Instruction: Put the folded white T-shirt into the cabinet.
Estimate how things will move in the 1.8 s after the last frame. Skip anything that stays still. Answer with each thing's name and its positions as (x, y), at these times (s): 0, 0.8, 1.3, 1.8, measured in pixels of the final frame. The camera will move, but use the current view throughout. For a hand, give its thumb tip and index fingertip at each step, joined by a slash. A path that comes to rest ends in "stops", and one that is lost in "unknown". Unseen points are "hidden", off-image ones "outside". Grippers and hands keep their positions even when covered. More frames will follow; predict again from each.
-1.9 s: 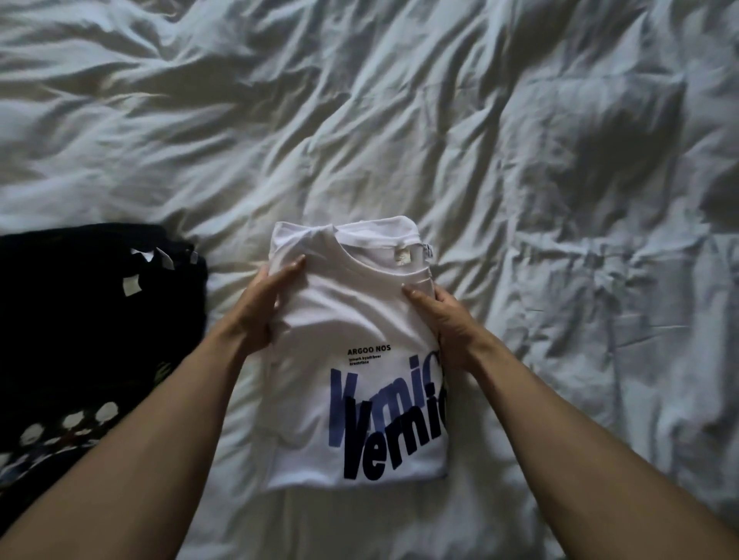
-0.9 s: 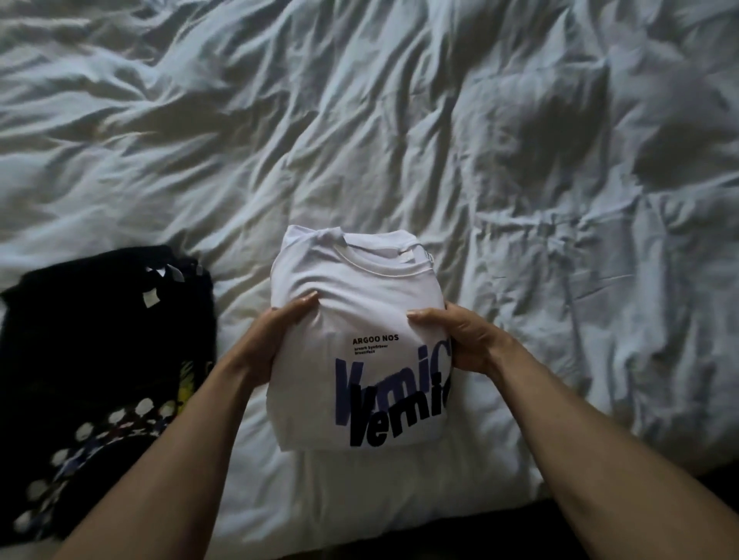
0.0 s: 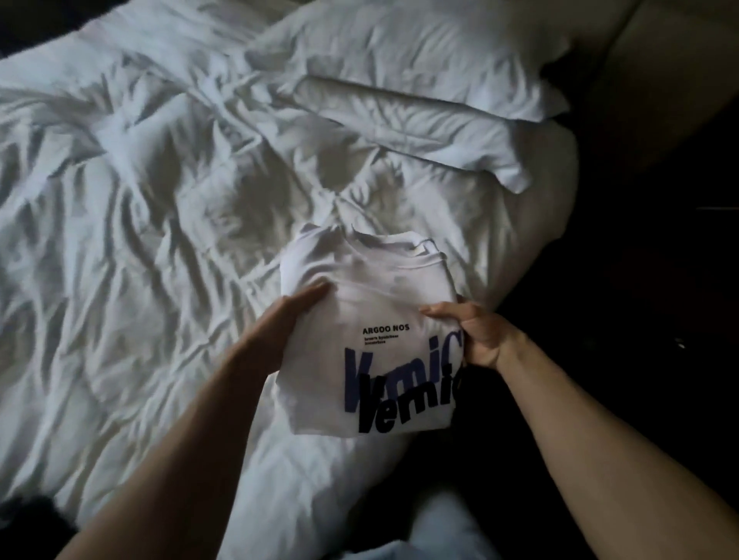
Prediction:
folded white T-shirts with blue lettering: (371, 331) outside outside outside
left hand: (329, 286)/(337, 295) outside outside outside
right hand: (417, 317)/(400, 314) outside outside outside

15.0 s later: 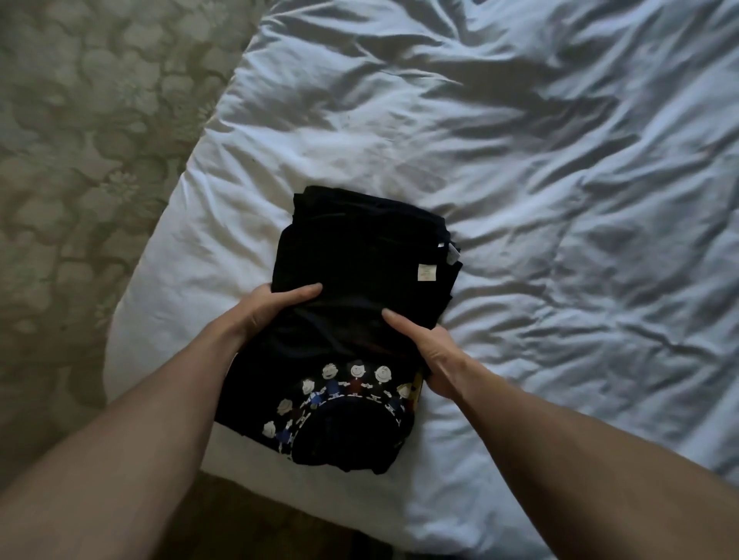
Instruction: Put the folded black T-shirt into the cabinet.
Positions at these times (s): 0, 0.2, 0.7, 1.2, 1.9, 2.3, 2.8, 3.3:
folded black T-shirts with cartoon print: (346, 327) (344, 329) (344, 361) (415, 502) outside outside outside outside
left hand: (325, 292)/(319, 298) (320, 288)/(318, 296) (300, 333)/(304, 327) outside/(336, 480) unknown
right hand: (376, 315)/(384, 318) (377, 316)/(380, 320) (379, 325)/(383, 317) (465, 490)/(445, 442) outside unknown

